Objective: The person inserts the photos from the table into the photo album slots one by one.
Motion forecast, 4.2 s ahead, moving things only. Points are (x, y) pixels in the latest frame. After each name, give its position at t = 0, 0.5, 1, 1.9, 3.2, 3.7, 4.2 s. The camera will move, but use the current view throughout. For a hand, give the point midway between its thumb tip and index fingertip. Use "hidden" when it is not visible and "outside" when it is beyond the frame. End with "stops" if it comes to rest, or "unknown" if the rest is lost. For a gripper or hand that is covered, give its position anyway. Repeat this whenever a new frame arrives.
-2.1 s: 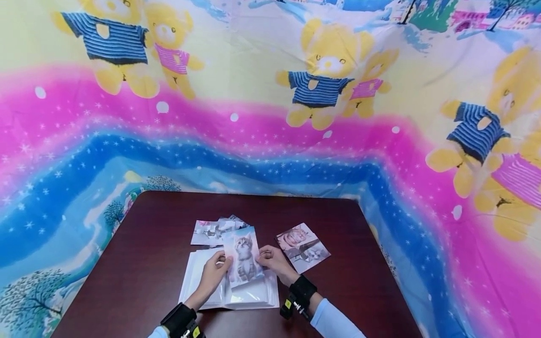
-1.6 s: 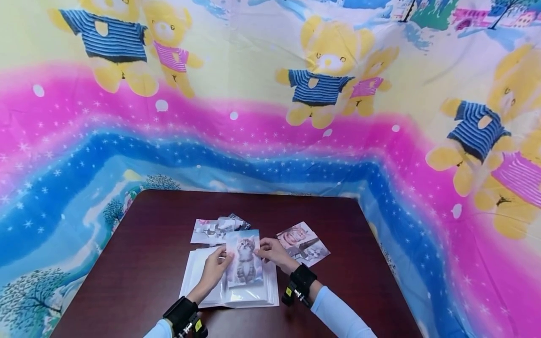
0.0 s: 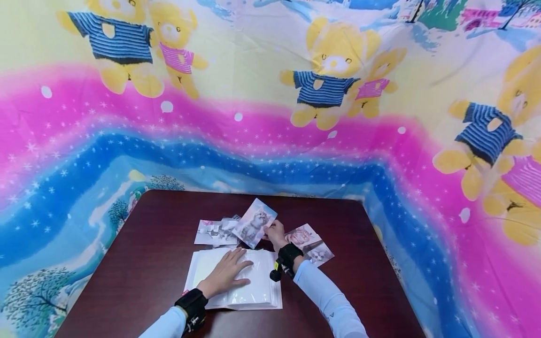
pastel kitten photo: (255, 223) (257, 229) (257, 230) (253, 234) (251, 246) (252, 248) (250, 255)

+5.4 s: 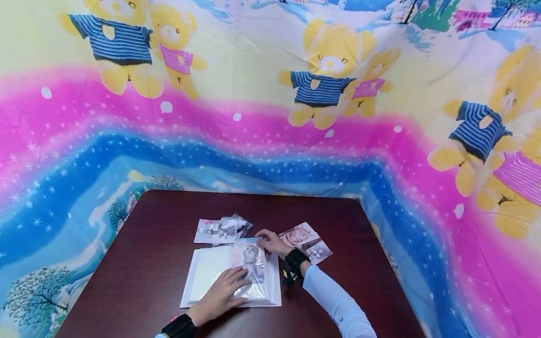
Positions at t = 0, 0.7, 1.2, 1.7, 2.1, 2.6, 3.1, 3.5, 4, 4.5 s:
left hand: (249, 293) (250, 293) (251, 289) (242, 262) (218, 249) (202, 262) (212, 262) (200, 237) (198, 243) (201, 239)
right hand: (257, 240) (257, 248) (256, 247) (251, 238) (233, 252) (259, 254) (263, 257) stops

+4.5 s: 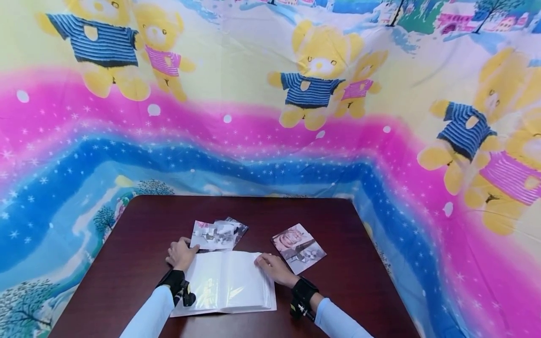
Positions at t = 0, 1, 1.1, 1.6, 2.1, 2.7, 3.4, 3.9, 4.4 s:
gray photo with pink corner: (213, 236) (229, 241) (229, 243) (231, 245) (237, 256) (252, 230) (244, 228) (244, 227) (244, 233)
left hand: (192, 245) (203, 237) (204, 238) (215, 246) (223, 252) (237, 272) (243, 274) stops
right hand: (257, 262) (253, 240) (250, 244) (250, 254) (251, 250) (264, 230) (257, 229) (255, 230) (257, 235)

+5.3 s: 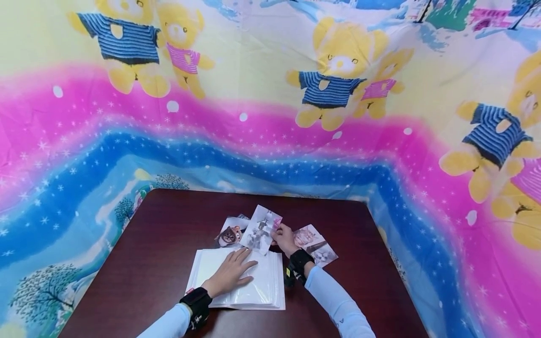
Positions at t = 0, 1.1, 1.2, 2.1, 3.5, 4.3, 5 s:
gray photo with pink corner: (261, 230) (254, 235) (254, 236) (252, 243) (252, 262) (252, 271) (249, 264)
left hand: (254, 271) (254, 275) (254, 281) (254, 296) (255, 295) (256, 295) (247, 265)
right hand: (272, 233) (265, 228) (265, 224) (262, 226) (260, 246) (261, 250) (254, 241)

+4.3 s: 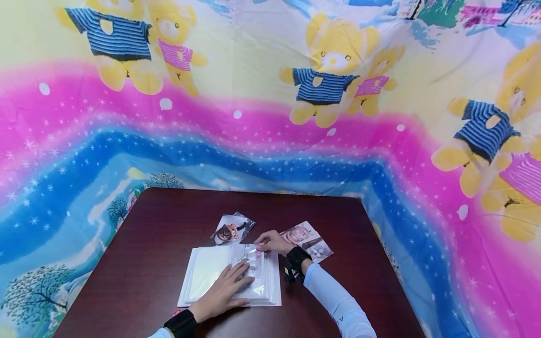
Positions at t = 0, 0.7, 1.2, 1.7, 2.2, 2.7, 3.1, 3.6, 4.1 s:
brown tabby cat photo: (229, 231) (229, 231) (229, 231) (229, 231) (229, 231) (230, 231) (231, 231) (235, 223) (238, 224)
left hand: (252, 292) (243, 262) (203, 247) (213, 263) (217, 254) (216, 236) (219, 235) (225, 222) (227, 229)
right hand: (256, 247) (250, 238) (232, 265) (260, 258) (258, 266) (262, 264) (263, 264) (263, 257) (253, 237)

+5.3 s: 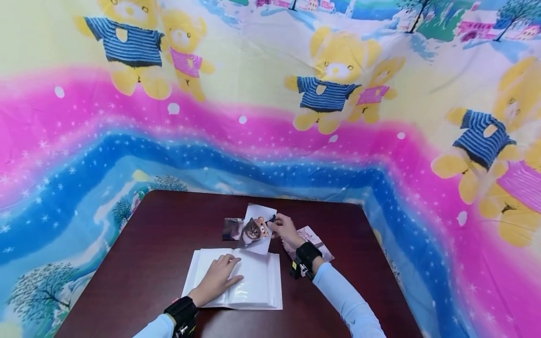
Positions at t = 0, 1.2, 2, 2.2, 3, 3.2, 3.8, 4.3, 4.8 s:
brown tabby cat photo: (257, 229) (253, 228) (258, 231) (259, 233) (258, 234) (254, 240) (251, 244) (250, 256) (248, 267)
left hand: (241, 268) (251, 269) (250, 268) (248, 268) (249, 266) (249, 267) (251, 295) stops
right hand: (269, 225) (265, 225) (270, 227) (271, 232) (269, 232) (264, 232) (262, 226) (258, 236) (257, 242)

